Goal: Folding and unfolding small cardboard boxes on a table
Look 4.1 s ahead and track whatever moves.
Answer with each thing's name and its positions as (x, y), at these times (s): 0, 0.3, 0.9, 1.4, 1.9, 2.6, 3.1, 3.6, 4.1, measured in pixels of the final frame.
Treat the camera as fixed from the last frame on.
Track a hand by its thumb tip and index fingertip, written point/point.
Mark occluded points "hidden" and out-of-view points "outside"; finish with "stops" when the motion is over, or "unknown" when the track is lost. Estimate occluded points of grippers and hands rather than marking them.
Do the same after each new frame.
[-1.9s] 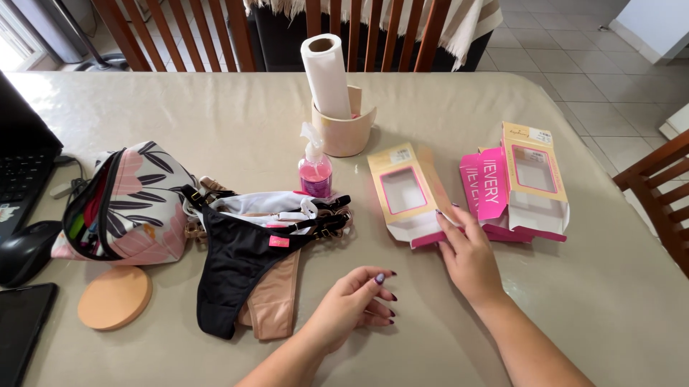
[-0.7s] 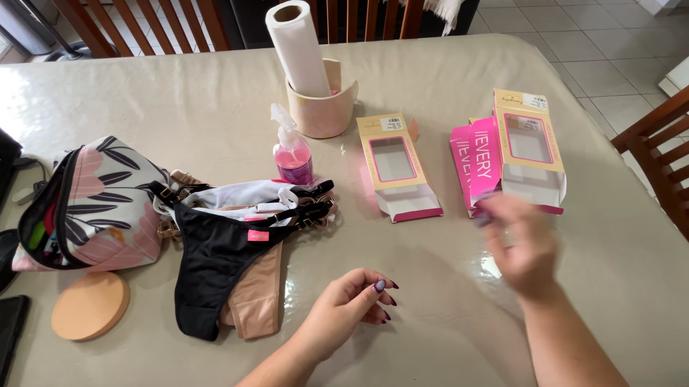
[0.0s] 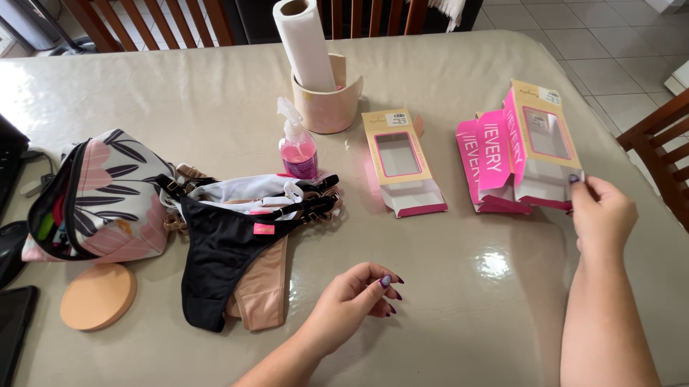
tan and pink window box: (541, 143) (575, 119) (381, 243) (395, 231) (450, 295) (433, 291) (431, 277) (428, 271) (426, 273)
left hand: (383, 280)/(396, 284) (380, 277)/(393, 280) (348, 262)/(345, 220) (367, 283)/(327, 214) (389, 317)/(402, 308) (382, 295)/(405, 309) (388, 294)/(413, 306) (384, 301)/(403, 296) (389, 298)/(397, 278)
right hand: (576, 182)/(574, 195) (599, 176)/(596, 168) (466, 261)/(451, 248) (463, 286)/(458, 247) (495, 265)/(464, 262) (471, 307)/(472, 303) (495, 324)/(473, 289) (490, 295)/(510, 265) (453, 314)/(471, 267)

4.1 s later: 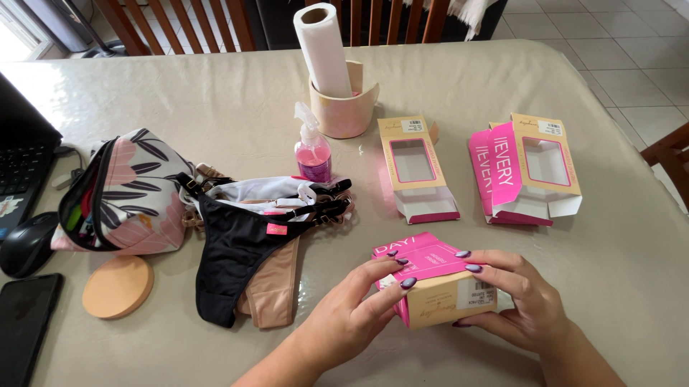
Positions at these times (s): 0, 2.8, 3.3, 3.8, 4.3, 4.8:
tan and pink window box: (434, 279) (433, 268) (434, 269) (434, 277) (432, 284) (428, 292)
right hand: (461, 323)/(481, 275) (460, 307)/(476, 266) (460, 306)/(478, 266) (462, 318)/(478, 278) (452, 337)/(464, 299) (452, 355)/(466, 311)

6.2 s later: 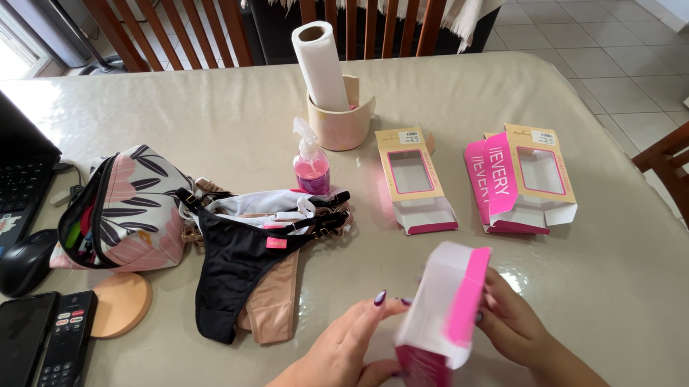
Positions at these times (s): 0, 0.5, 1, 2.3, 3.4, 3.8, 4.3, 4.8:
tan and pink window box: (441, 314) (423, 338) (425, 318) (429, 304) (429, 315) (431, 321) (429, 319) (417, 299)
left hand: (403, 368)/(379, 304) (410, 371)/(357, 270) (413, 351)/(382, 295) (410, 353)/(422, 316) (404, 338)/(389, 308) (397, 343)/(383, 321) (397, 336)/(410, 325) (388, 318)/(399, 307)
right hand: (472, 308)/(455, 267) (442, 331)/(411, 314) (467, 356)/(460, 301) (465, 305)/(448, 256) (472, 337)/(466, 325) (475, 348)/(450, 330) (477, 354)/(444, 325) (472, 309)/(467, 306)

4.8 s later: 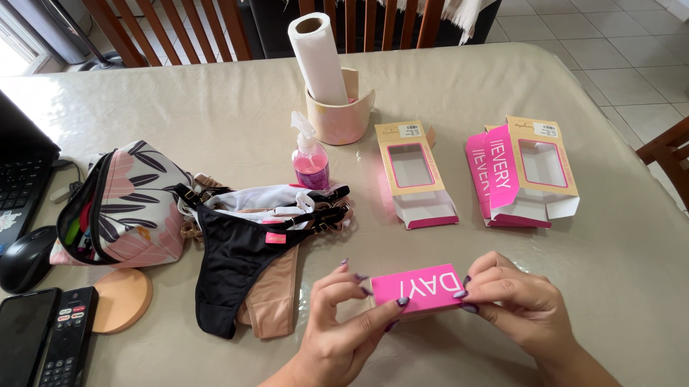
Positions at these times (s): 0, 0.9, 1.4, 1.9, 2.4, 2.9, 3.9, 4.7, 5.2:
right hand: (472, 306)/(467, 302) (475, 317)/(468, 315) (471, 311)/(465, 312) (472, 315)/(465, 320) (470, 325)/(456, 322) (464, 328)/(452, 325) (460, 330)/(448, 324) stops

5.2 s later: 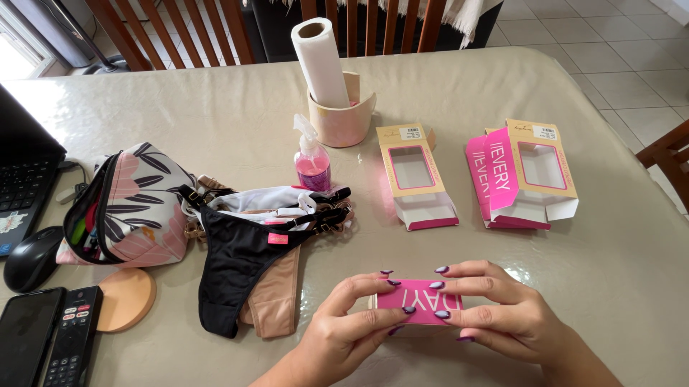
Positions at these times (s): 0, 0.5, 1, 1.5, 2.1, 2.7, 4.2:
tan and pink window box: (417, 305) (417, 301) (406, 288) (425, 267) (577, 165) (633, 205) (622, 209)
tan and pink window box: (533, 172) (533, 172) (533, 172) (533, 172) (533, 172) (533, 172) (513, 166)
left hand: (391, 322)/(405, 313) (388, 319)/(407, 313) (372, 305)/(384, 292) (394, 320)/(359, 257) (398, 324)/(391, 274) (403, 331)/(406, 295) (403, 334)/(415, 325)
right hand: (466, 330)/(448, 320) (456, 322)/(441, 311) (435, 323)/(430, 247) (454, 293)/(448, 245) (581, 220)/(594, 201) outside/(671, 219) (536, 201)/(542, 172)

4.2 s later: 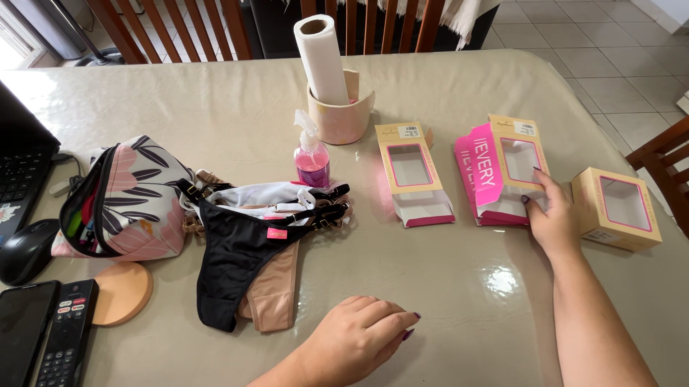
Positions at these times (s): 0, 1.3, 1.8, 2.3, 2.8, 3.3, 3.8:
tan and pink window box: (510, 164) (384, 272) (437, 308) (437, 311) (435, 307) (426, 299) (426, 298)
left hand: (401, 327)/(414, 318) (371, 297)/(320, 239) (396, 317)/(389, 276) (391, 326)/(408, 319) (389, 321)/(404, 312) (401, 330)/(397, 303) (399, 331)/(400, 304)
right hand: (530, 200)/(537, 171) (427, 326)/(428, 272) (464, 316)/(477, 283) (476, 302)/(457, 308) (490, 342)/(457, 304) (483, 314)/(468, 293) (464, 346)/(462, 285)

